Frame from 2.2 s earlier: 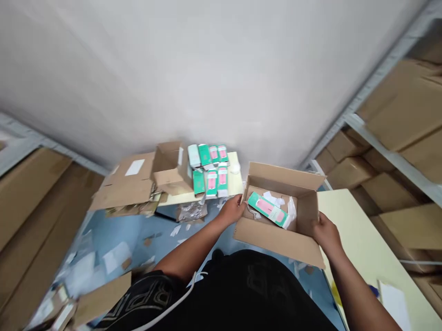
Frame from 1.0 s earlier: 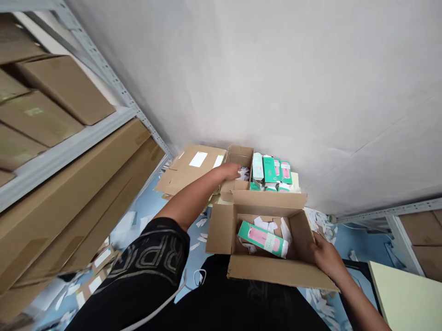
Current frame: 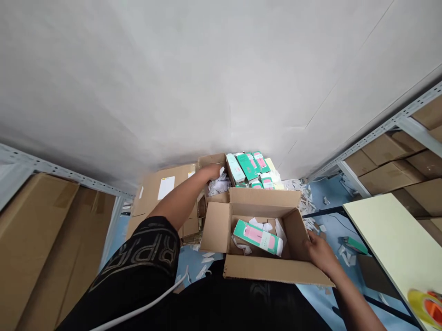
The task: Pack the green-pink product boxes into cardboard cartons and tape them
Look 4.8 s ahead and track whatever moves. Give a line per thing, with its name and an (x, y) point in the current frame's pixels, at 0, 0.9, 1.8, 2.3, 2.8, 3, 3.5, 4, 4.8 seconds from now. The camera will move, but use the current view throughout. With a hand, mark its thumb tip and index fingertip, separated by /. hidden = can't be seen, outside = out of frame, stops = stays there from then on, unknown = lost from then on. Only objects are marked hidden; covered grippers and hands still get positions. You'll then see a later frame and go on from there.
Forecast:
brown cardboard carton: (261, 234) (286, 237) (422, 275) (417, 235) (419, 222) (426, 224) outside (441, 226) (427, 228)
blue-orange tape dispenser with yellow tape: (427, 308) (427, 308) (427, 308) (427, 308) (427, 308) (427, 308) hidden hidden (417, 290)
right hand: (304, 240)/(296, 232) (334, 265)/(324, 254) outside outside/(431, 277) unknown

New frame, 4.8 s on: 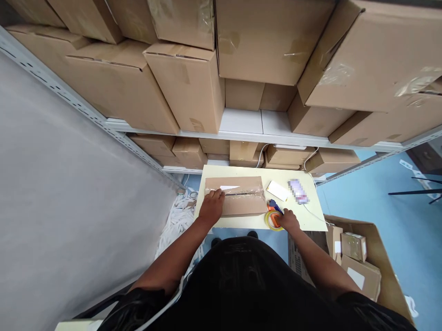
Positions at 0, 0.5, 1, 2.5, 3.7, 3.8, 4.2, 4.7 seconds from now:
blue-orange tape dispenser with yellow tape: (274, 216) (279, 199) (231, 188) (222, 196) (266, 192) (276, 193) (278, 201) (280, 211)
left hand: (220, 201)/(227, 194) (231, 194)/(229, 194) (220, 185)/(223, 191) (201, 194)/(204, 199) (219, 205)/(213, 188) (218, 205)/(213, 188) (218, 204)/(212, 188) (205, 200)/(203, 189)
right hand: (277, 216)/(281, 212) (285, 200)/(285, 189) (247, 191)/(239, 174) (238, 200)/(231, 185) (278, 197)/(270, 182) (288, 198)/(279, 183) (287, 204)/(278, 192) (285, 211)/(283, 207)

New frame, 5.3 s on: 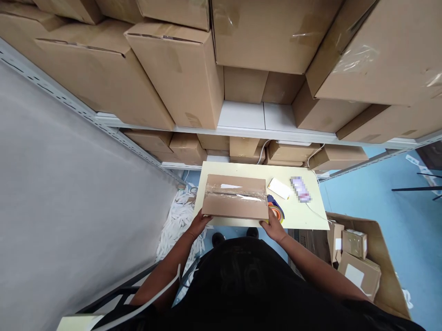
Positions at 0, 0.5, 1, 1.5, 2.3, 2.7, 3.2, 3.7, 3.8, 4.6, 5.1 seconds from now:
brown cardboard carton: (235, 198) (237, 198) (235, 186) (236, 184) (238, 182) (231, 181) (233, 185) (231, 187) (234, 186) (238, 185) (234, 188)
blue-orange tape dispenser with yellow tape: (275, 211) (273, 211) (272, 212) (276, 209) (279, 209) (270, 217) (258, 223) (260, 203) (261, 197) (253, 220) (261, 213)
left hand: (213, 216)/(212, 209) (209, 203)/(209, 201) (209, 195)/(208, 192) (265, 204)/(261, 213) (272, 192)/(270, 193) (268, 190)/(265, 187) (263, 177)/(263, 171) (213, 214)/(208, 190) (211, 220)/(212, 201) (235, 214)/(232, 190) (230, 220)/(232, 196)
right hand: (264, 219)/(263, 204) (261, 191)/(261, 193) (277, 211)/(282, 205) (283, 211)/(283, 206) (284, 215)/(283, 200) (275, 223)/(274, 211) (265, 229)/(263, 217) unknown

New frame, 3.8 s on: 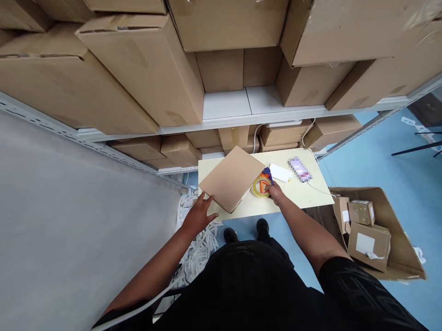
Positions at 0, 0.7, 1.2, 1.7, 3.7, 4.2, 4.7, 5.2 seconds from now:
brown cardboard carton: (232, 178) (236, 176) (232, 180) (236, 176) (231, 175) (225, 172) (226, 172) (223, 176)
blue-orange tape dispenser with yellow tape: (262, 184) (258, 208) (264, 199) hidden (258, 207) (260, 204) (270, 206) (280, 207)
left hand: (216, 215)/(214, 197) (238, 205)/(231, 182) (234, 212)/(232, 188) (248, 203)/(236, 183) (250, 209)/(248, 187) (248, 196)/(242, 179) (250, 193)/(243, 178) (251, 193)/(242, 179)
right hand: (265, 188)/(265, 183) (265, 211)/(261, 202) (269, 201)/(261, 195) unknown

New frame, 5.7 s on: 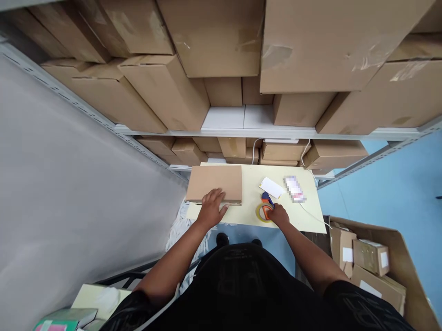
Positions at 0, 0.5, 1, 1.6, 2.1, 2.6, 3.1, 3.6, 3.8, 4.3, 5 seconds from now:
brown cardboard carton: (215, 185) (220, 186) (223, 187) (224, 188) (220, 197) (222, 191) (217, 191) stops
blue-orange tape dispenser with yellow tape: (265, 209) (265, 208) (246, 117) (241, 115) stops
white adhesive label: (272, 188) (272, 188) (272, 188) (272, 188) (272, 188) (272, 188) (272, 188) (270, 185) (267, 187) (269, 187) (262, 181)
left hand: (226, 204)/(225, 193) (195, 208)/(188, 195) (195, 204)/(196, 194) (195, 203)/(195, 191) (188, 193)/(194, 191) (191, 189)/(197, 187) (192, 186)/(193, 183) (277, 196)/(274, 194) (274, 196)/(274, 192) (271, 193)/(272, 195) (260, 173)/(258, 169)
right hand: (270, 211)/(272, 208) (271, 210)/(273, 210) (250, 121)/(258, 122) (245, 178)/(244, 184) unknown

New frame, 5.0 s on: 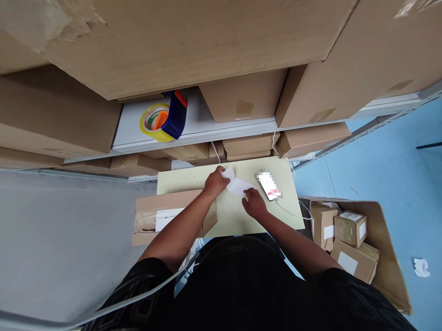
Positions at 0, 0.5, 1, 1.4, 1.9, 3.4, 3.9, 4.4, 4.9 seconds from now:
white adhesive label: (235, 182) (228, 186) (218, 188) (166, 222) (123, 256) (154, 255) (156, 256) (158, 254) (138, 285)
left hand: (226, 180)/(225, 173) (219, 181)/(219, 179) (195, 186)/(195, 183) (129, 228)/(132, 226) (48, 319)/(75, 298) (90, 328)/(100, 322) (95, 325)/(105, 320) (101, 325)/(109, 321) (105, 309)/(112, 308)
right hand: (244, 198)/(243, 192) (235, 192)/(236, 179) (215, 199)/(219, 179) (174, 236)/(163, 221) (82, 288)/(108, 264) (122, 288)/(142, 264) (125, 288)/(143, 267) (127, 284)/(149, 255) (103, 314)/(110, 312)

